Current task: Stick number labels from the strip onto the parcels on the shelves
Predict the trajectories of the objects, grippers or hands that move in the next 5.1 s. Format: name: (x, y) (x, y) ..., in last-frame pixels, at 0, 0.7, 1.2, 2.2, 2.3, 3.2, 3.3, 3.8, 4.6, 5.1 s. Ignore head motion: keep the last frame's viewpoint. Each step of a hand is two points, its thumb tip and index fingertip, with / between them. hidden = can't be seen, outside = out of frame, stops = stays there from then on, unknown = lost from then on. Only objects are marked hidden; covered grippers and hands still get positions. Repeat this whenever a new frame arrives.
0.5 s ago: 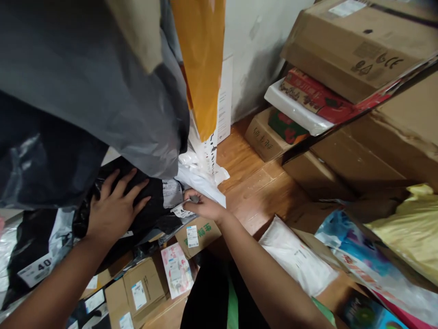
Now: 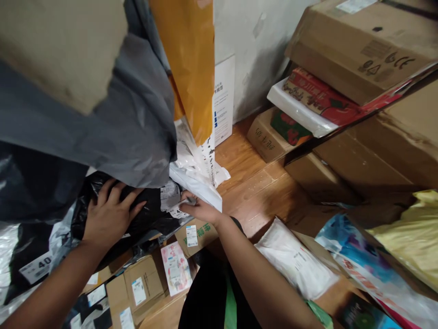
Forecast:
black plastic parcel: (137, 207) (134, 217) (137, 207) (137, 222) (138, 222) (113, 225) (116, 226) (141, 209) (136, 212) (127, 217)
left hand: (140, 202)/(143, 188) (143, 196)/(148, 177) (157, 197)/(173, 187) (156, 205)/(167, 195) (156, 205)/(166, 195) (80, 244)/(73, 232) (90, 249)/(80, 234) (113, 240)/(121, 225) (108, 236)/(127, 219) (117, 225)/(134, 220)
right hand: (180, 207)/(184, 207) (179, 203)/(184, 203) (178, 207)/(181, 209) (179, 206)/(183, 206) (180, 206)/(183, 205) (175, 201)/(174, 197) (176, 206)/(174, 202) (144, 236)/(145, 223) (145, 234)/(149, 226) (128, 243)/(123, 231)

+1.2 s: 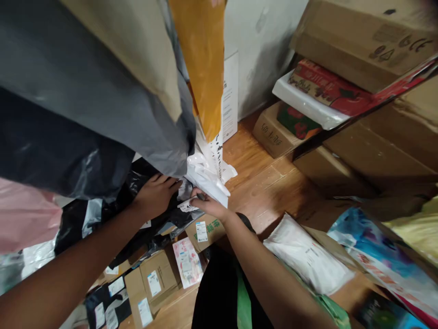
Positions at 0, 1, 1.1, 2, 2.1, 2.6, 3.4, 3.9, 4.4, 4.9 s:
black plastic parcel: (154, 201) (155, 214) (155, 215) (135, 216) (137, 218) (156, 203) (152, 206) (146, 210) (145, 209) (144, 213)
left hand: (171, 192)/(184, 183) (171, 199)/(179, 190) (170, 200)/(178, 191) (110, 232)/(103, 222) (118, 236)/(109, 224) (137, 229)/(142, 216) (134, 225)/(148, 210) (140, 215)/(154, 212) (141, 214)/(153, 210) (129, 217)/(146, 211)
right hand: (191, 201)/(194, 202) (192, 200)/(196, 200) (192, 199)/(196, 198) (187, 196)/(186, 192) (188, 200)/(186, 197) (161, 227)/(161, 216) (163, 225)/(166, 218) (151, 230)/(146, 221) (148, 221)/(143, 224) (158, 218)/(156, 219)

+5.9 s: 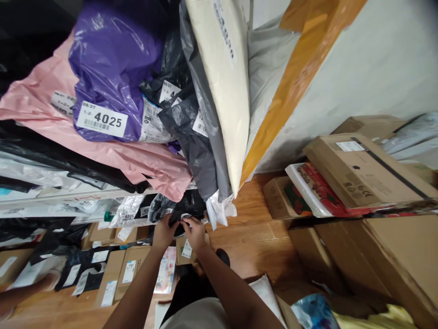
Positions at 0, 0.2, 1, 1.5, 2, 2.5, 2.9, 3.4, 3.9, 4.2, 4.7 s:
left hand: (176, 221)/(175, 216) (177, 220)/(177, 215) (177, 220)/(176, 216) (176, 219)/(175, 215) (177, 218)/(176, 214) (177, 218)/(175, 214) (176, 219)/(175, 215) (178, 218)/(177, 215) (178, 217)/(176, 215) (179, 218)/(176, 213) (185, 213)/(182, 208)
right hand: (182, 221)/(179, 219) (182, 220)/(179, 218) (183, 222)/(179, 221) (182, 220)/(179, 219) (183, 220)/(180, 220) (185, 219)/(181, 219) (183, 221)/(179, 220) (185, 220)/(182, 219) (183, 220)/(181, 219) (191, 219)/(190, 217) (190, 214)/(190, 212)

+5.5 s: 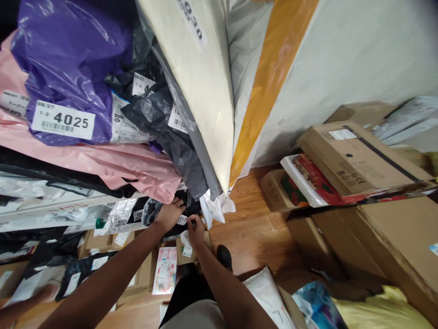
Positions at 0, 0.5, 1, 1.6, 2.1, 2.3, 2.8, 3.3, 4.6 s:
strip of white number labels: (186, 239) (190, 240) (191, 236) hidden hidden hidden hidden hidden (190, 248)
black plastic parcel: (183, 212) (178, 221) (177, 221) (179, 220) (180, 218) (180, 219) (179, 221) (180, 220) (184, 213)
left hand: (181, 210)/(186, 210) (185, 214)/(191, 217) (190, 214)/(190, 218) (190, 213)/(190, 216) (190, 212)/(189, 215) (190, 212)/(189, 215) (189, 212)/(188, 216) (190, 212)/(188, 215) (186, 228)/(185, 230)

